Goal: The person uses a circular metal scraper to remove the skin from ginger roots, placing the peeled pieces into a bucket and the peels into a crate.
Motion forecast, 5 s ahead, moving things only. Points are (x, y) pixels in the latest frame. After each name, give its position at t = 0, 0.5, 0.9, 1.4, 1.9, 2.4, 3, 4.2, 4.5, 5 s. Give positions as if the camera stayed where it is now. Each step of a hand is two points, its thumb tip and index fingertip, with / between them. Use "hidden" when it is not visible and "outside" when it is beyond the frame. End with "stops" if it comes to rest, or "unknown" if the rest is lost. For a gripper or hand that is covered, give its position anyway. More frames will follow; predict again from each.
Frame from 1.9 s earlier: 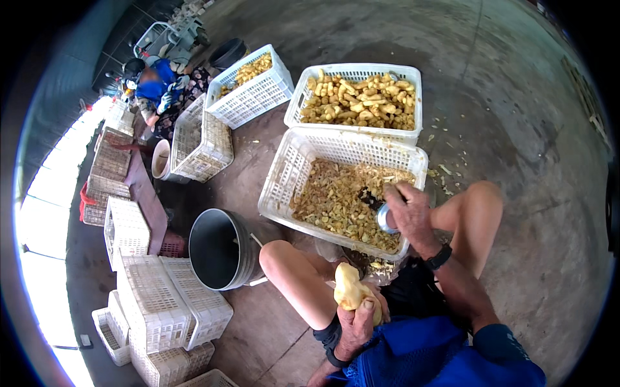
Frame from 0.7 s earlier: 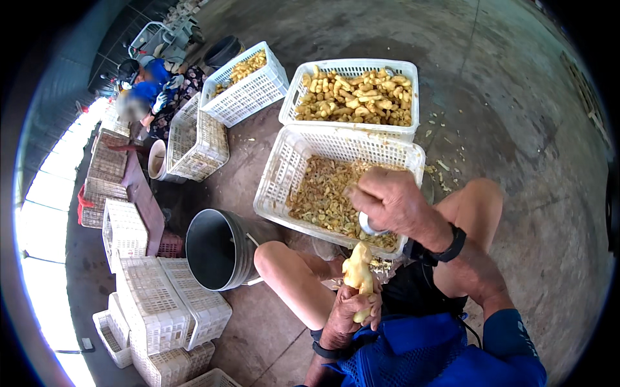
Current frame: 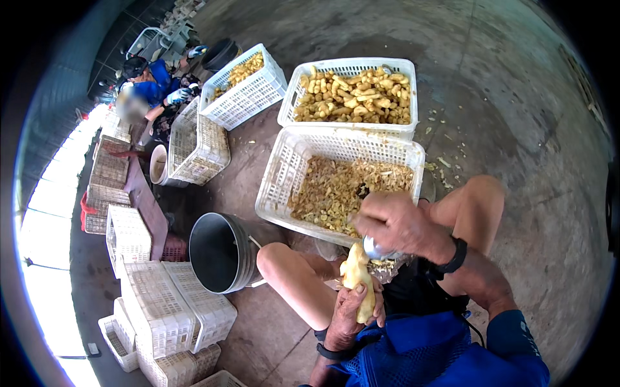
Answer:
ginger root: (358, 278) (347, 283) (351, 276) (359, 285) (342, 287) (363, 294) (363, 290) (358, 297) (363, 293) (352, 288)
circular metal scraper: (378, 249) (383, 229) (390, 240) (373, 261) (393, 212) (376, 269) (373, 261) (399, 220) (373, 271) (385, 249)
left hand: (359, 285)/(377, 285) (336, 289)/(368, 290) (336, 272)/(366, 265) (344, 270)/(373, 279) (326, 280)/(357, 285) (351, 271)/(381, 277) (351, 276)/(382, 277) (350, 293)/(365, 290) (359, 284)/(366, 283) (342, 284)/(357, 280)
right hand: (356, 227)/(374, 224) (361, 201)/(376, 206) (366, 208)/(383, 221) (355, 241)/(369, 241) (392, 178)/(410, 194) (351, 253)/(374, 250) (349, 241)/(366, 239) (378, 198)/(399, 201) (348, 252)/(359, 249) (360, 224)/(383, 226)

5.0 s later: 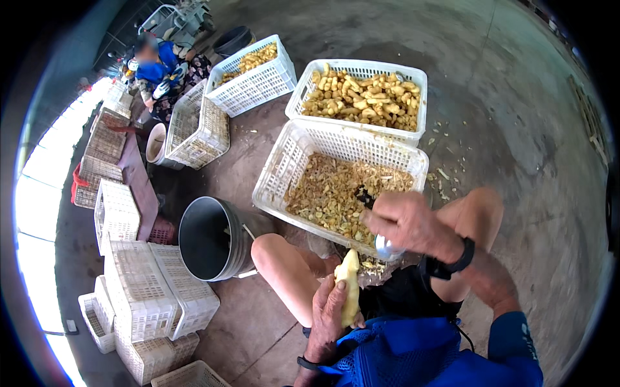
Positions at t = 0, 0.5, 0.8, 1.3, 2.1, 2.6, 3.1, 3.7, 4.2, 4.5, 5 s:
ginger root: (350, 285) (345, 298) (348, 290) (345, 288) (346, 293) (349, 296) (341, 249) (335, 235) (372, 247) (377, 252) (367, 257)
circular metal scraper: (388, 248) (397, 205) (376, 263) (383, 244) (369, 259) (373, 225) (382, 229) (366, 265) (400, 233) (395, 240) (385, 257)
left hand: (341, 281)/(354, 278) (333, 291)/(361, 293) (336, 281)/(360, 284) (337, 282)/(353, 279) (330, 286)/(360, 295) (331, 301)/(368, 301) (349, 261)/(348, 256) (369, 238)/(372, 228) (363, 264)/(359, 232) (365, 247)/(385, 248) (355, 246)/(371, 253)
right hand: (367, 220)/(389, 225) (388, 173)/(409, 184) (351, 240)/(369, 240) (358, 219)/(379, 221) (347, 237)/(370, 237) (356, 208)/(372, 210) (362, 201)/(373, 206) (345, 236)/(346, 249) (389, 202)/(381, 205) (377, 208)/(377, 216) (368, 238)/(379, 237)

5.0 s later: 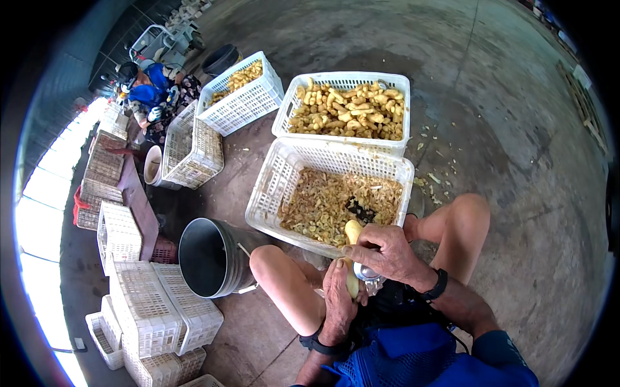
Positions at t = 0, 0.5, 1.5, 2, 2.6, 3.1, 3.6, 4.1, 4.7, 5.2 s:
ginger root: (352, 271) (343, 277) (338, 287) (340, 289) (334, 287) (337, 298) (343, 293) (345, 298) (346, 298) (344, 304)
circular metal scraper: (367, 271) (380, 231) (355, 272) (358, 270) (355, 256) (350, 293) (352, 270) (363, 238) (360, 274) (352, 285)
left hand: (338, 261)/(356, 267) (320, 281)/(344, 281) (329, 286)/(343, 280) (321, 289)/(344, 282) (319, 286)/(338, 283) (335, 283)/(352, 284) (331, 284)/(349, 290) (336, 294)/(352, 303) (339, 301)/(351, 305) (343, 306)/(351, 312)
right hand: (349, 254)/(361, 252) (367, 213)/(383, 216) (334, 255)/(351, 253) (338, 255)/(358, 251) (334, 239)/(357, 238) (326, 278)/(341, 272) (330, 253)/(350, 250) (339, 228)/(357, 228) (333, 260)/(353, 253) (323, 271)/(344, 264)

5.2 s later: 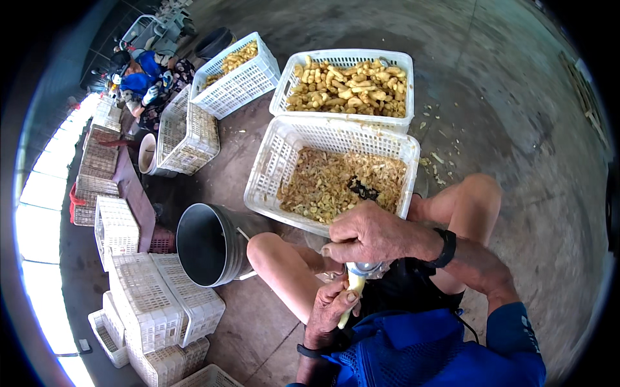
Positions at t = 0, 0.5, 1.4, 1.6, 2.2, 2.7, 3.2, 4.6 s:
ginger root: (354, 289) (355, 292) (343, 294) (348, 295) (348, 308) (344, 305) (347, 300) (344, 306)
circular metal scraper: (364, 268) (358, 271) (357, 274) (361, 277) (362, 293) (366, 259) (369, 227) hidden
left hand: (353, 291)/(361, 297) (355, 298)/(364, 295) (342, 300)/(352, 301) (357, 305)/(358, 304) (353, 324)/(355, 316) (337, 328)/(349, 318) (356, 320)/(350, 309) (352, 323)/(351, 311)
right hand: (333, 254)/(354, 246) (328, 257)/(351, 248) (327, 261)/(349, 251) (331, 264)/(352, 255) (330, 287)/(349, 273) (329, 263)/(355, 252) (339, 228)/(360, 223) (333, 285)/(353, 273)

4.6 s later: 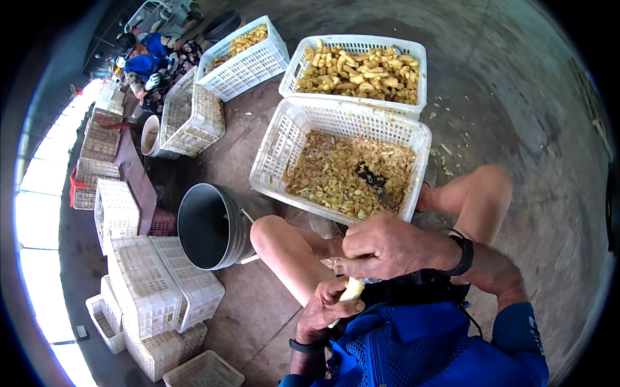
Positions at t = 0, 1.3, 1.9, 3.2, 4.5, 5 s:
ginger root: (352, 292) (348, 274) (350, 286) (349, 276) stops
circular metal scraper: hidden (378, 229) (359, 269) (373, 235) (374, 241) (378, 258)
left hand: (360, 310)/(359, 298) (332, 260)/(362, 267) (336, 253)/(366, 260) (340, 265)/(360, 266) (338, 257)/(364, 273) (343, 260)/(366, 273)
right hand: (345, 268)/(366, 256) (355, 212)/(371, 213) (338, 255)/(354, 248) (357, 215)/(372, 215) (359, 222)/(381, 223) (354, 229)/(376, 226)

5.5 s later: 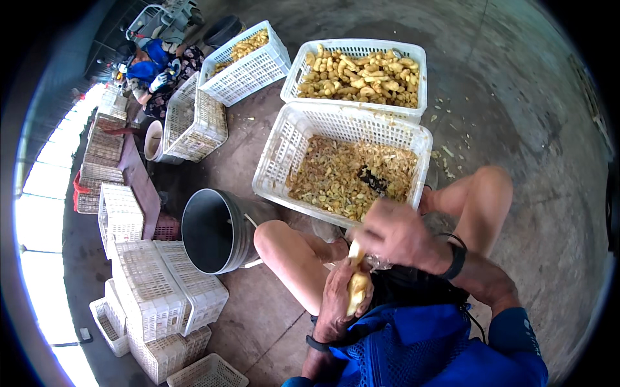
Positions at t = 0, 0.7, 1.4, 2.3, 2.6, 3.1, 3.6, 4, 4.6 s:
ginger root: (356, 280) (349, 287) (350, 293) (343, 291) (347, 299) (339, 285) (340, 275) (341, 260) (354, 261)
circular metal scraper: (376, 260) (388, 207) (377, 262) (383, 208) (382, 211) (380, 214) (378, 217) (379, 235) (368, 251)
left hand: (345, 264)/(365, 276) (337, 274)/(362, 283) (340, 291)/(355, 284) (337, 276)/(354, 277) (339, 269)/(356, 273) (331, 271)/(348, 271) (329, 261)/(355, 251) (333, 253)/(347, 237) (353, 252)/(354, 239)
right hand: (358, 228)/(380, 227) (369, 197)/(388, 197) (350, 250)/(367, 244) (363, 211)/(389, 209) (342, 262)/(362, 255) (345, 253)/(369, 248) (366, 180)/(379, 200) (367, 195)/(374, 217) (365, 229)/(377, 230)

